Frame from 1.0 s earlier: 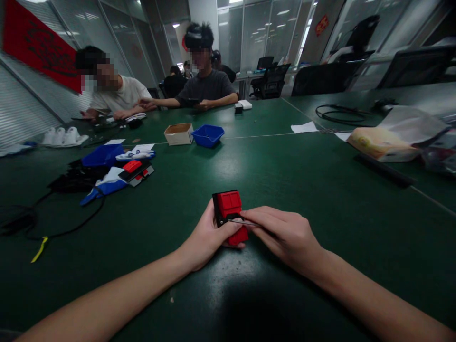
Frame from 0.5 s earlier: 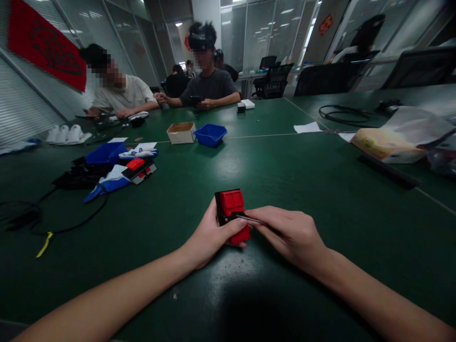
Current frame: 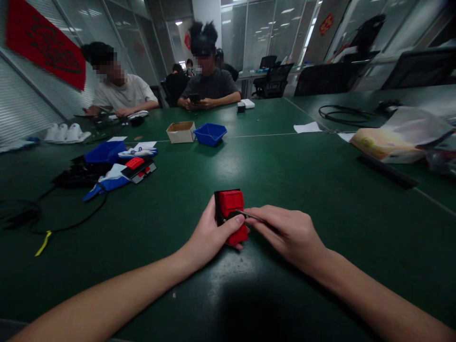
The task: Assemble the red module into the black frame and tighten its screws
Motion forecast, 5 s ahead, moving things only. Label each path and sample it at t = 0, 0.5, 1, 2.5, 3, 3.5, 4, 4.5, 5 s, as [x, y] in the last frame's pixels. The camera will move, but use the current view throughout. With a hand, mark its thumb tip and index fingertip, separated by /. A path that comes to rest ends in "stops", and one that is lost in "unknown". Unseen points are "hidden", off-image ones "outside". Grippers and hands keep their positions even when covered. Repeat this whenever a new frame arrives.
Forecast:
red module: [233, 216] [206, 190] [214, 198] [229, 217] [235, 221] [227, 208] [227, 210] stops
black rectangular frame: [218, 208] [196, 185] [201, 193] [215, 209] [220, 213] [214, 202] stops
small screwdriver: [256, 219] [256, 201] [262, 206] hidden hidden [281, 224] [278, 233] [267, 243] [266, 242]
left hand: [245, 216]/[236, 203] [213, 182]/[212, 181] [227, 199]/[218, 190] [244, 221]/[235, 208] [250, 224]/[239, 213] [237, 212]/[228, 203] [237, 212]/[228, 202] stops
right hand: [252, 223]/[242, 215] [271, 209]/[254, 193] [278, 220]/[265, 215] unknown

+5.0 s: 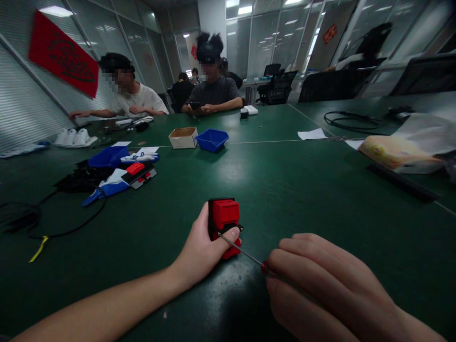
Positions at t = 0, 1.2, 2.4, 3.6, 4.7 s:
red module: [227, 224] [228, 227] [95, 214] stops
black rectangular frame: [212, 218] [213, 220] hidden [94, 218] [94, 218]
small screwdriver: [264, 266] hidden [303, 189] [263, 205] [263, 205]
black rectangular frame: [136, 174] [136, 174] [136, 174] [250, 226] [244, 225]
red and white module: [140, 175] [140, 175] [140, 175] [140, 175] [222, 201]
right hand: [288, 279]/[268, 291] [275, 266]/[279, 285] [294, 172]/[293, 181] [259, 205]/[256, 203] [254, 214]/[254, 215]

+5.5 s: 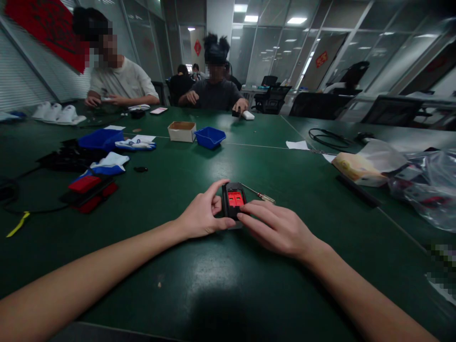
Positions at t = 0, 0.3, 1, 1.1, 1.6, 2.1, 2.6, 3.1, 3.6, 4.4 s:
red and white module: [235, 199] [234, 201] [236, 205] [236, 205] [233, 209] [240, 212] [237, 216] stops
small black bracket: [140, 169] [140, 169] [140, 169] [140, 169] [140, 169] [140, 169] [163, 175] [192, 183] [229, 193] [249, 209]
left hand: [239, 223]/[229, 182] [238, 225]/[227, 184] [233, 226]/[235, 183] [231, 228]/[236, 182] [230, 232]/[236, 182] [227, 228]/[243, 197] [172, 171]/[167, 165] [202, 185]/[208, 183] [223, 186]/[223, 182] [240, 243]/[244, 196]
right hand: [251, 225]/[237, 219] [246, 225]/[239, 214] [236, 229]/[241, 186] [239, 228]/[244, 185] [239, 223]/[236, 197] [240, 231]/[239, 194] [239, 232]/[236, 198] [233, 235]/[231, 200] [246, 236]/[241, 192] [255, 207]/[252, 212]

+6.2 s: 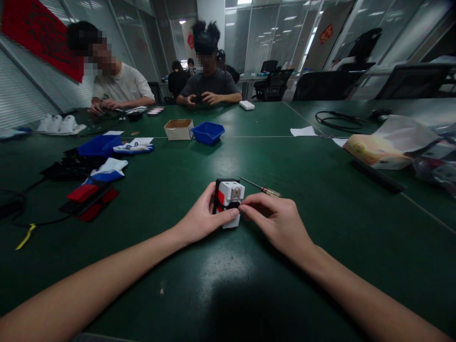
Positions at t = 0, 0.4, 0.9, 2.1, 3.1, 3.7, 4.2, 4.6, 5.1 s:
small screwdriver: [262, 189] [262, 189] [262, 189] [257, 189] [258, 205] [264, 209] [264, 211] [268, 214] [271, 213]
black rectangular frame: [217, 194] [217, 194] [216, 193] [204, 187] [204, 187] [206, 189] [206, 190] [207, 190] [202, 186]
red and white module: [230, 201] [231, 201] [230, 201] [217, 194] [218, 194] [219, 197] [219, 197] [221, 197] [217, 190]
small black bracket: [233, 205] [233, 206] [233, 206] [219, 193] [219, 192] [221, 197] [221, 197] [224, 199] [221, 196]
left hand: [240, 211]/[234, 189] [242, 212]/[233, 190] [241, 210]/[232, 191] [226, 193]/[221, 188] [226, 192]/[220, 187] [229, 195]/[222, 187] [231, 195]/[222, 187] [230, 199]/[222, 187] [227, 197]/[216, 179]
right hand: [241, 208]/[240, 209] [241, 209]/[240, 210] [240, 209]/[239, 211] [268, 196]/[260, 190] [271, 222]/[259, 218] [274, 218]/[260, 210] [274, 217]/[262, 212] [270, 221]/[262, 215] [271, 221]/[263, 215]

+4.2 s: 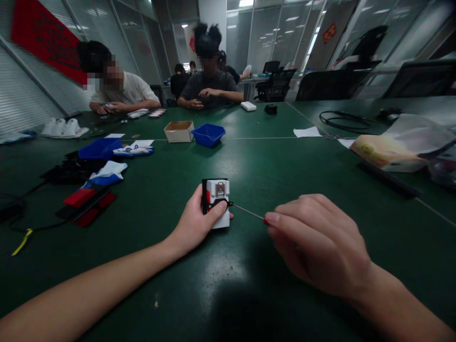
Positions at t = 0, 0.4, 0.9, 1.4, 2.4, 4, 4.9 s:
small screwdriver: [265, 220] [269, 224] [272, 223] [259, 223] [267, 213] [256, 241] [260, 216]
small black bracket: [220, 201] [223, 203] [220, 200] [220, 198] [223, 200] [225, 209] [223, 212]
left hand: [230, 200]/[221, 191] [230, 204]/[222, 191] [227, 202]/[215, 183] [229, 199]/[218, 184] [229, 202]/[219, 187] [230, 212]/[224, 195] [226, 209]/[219, 196]
right hand: [276, 227]/[263, 222] [272, 230]/[263, 225] [273, 231]/[264, 225] [273, 239]/[256, 239] [272, 223]/[268, 222] [266, 259]/[257, 258] [266, 219]/[259, 213]

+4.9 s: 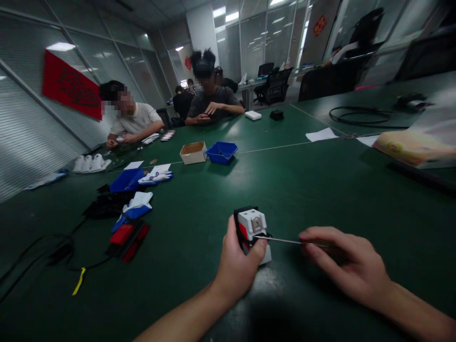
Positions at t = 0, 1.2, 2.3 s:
black rectangular frame: [129, 241] hidden [205, 240]
small screwdriver: [303, 243] [295, 237] [285, 233]
black rectangular frame: [238, 226] [170, 179] [171, 187]
red and white module: [254, 233] [166, 177] [173, 189]
left hand: [263, 235]/[251, 220] [173, 186]/[163, 168] [198, 217]/[201, 223]
right hand: [308, 245]/[300, 239] [299, 244]/[288, 227] [289, 235]/[285, 232]

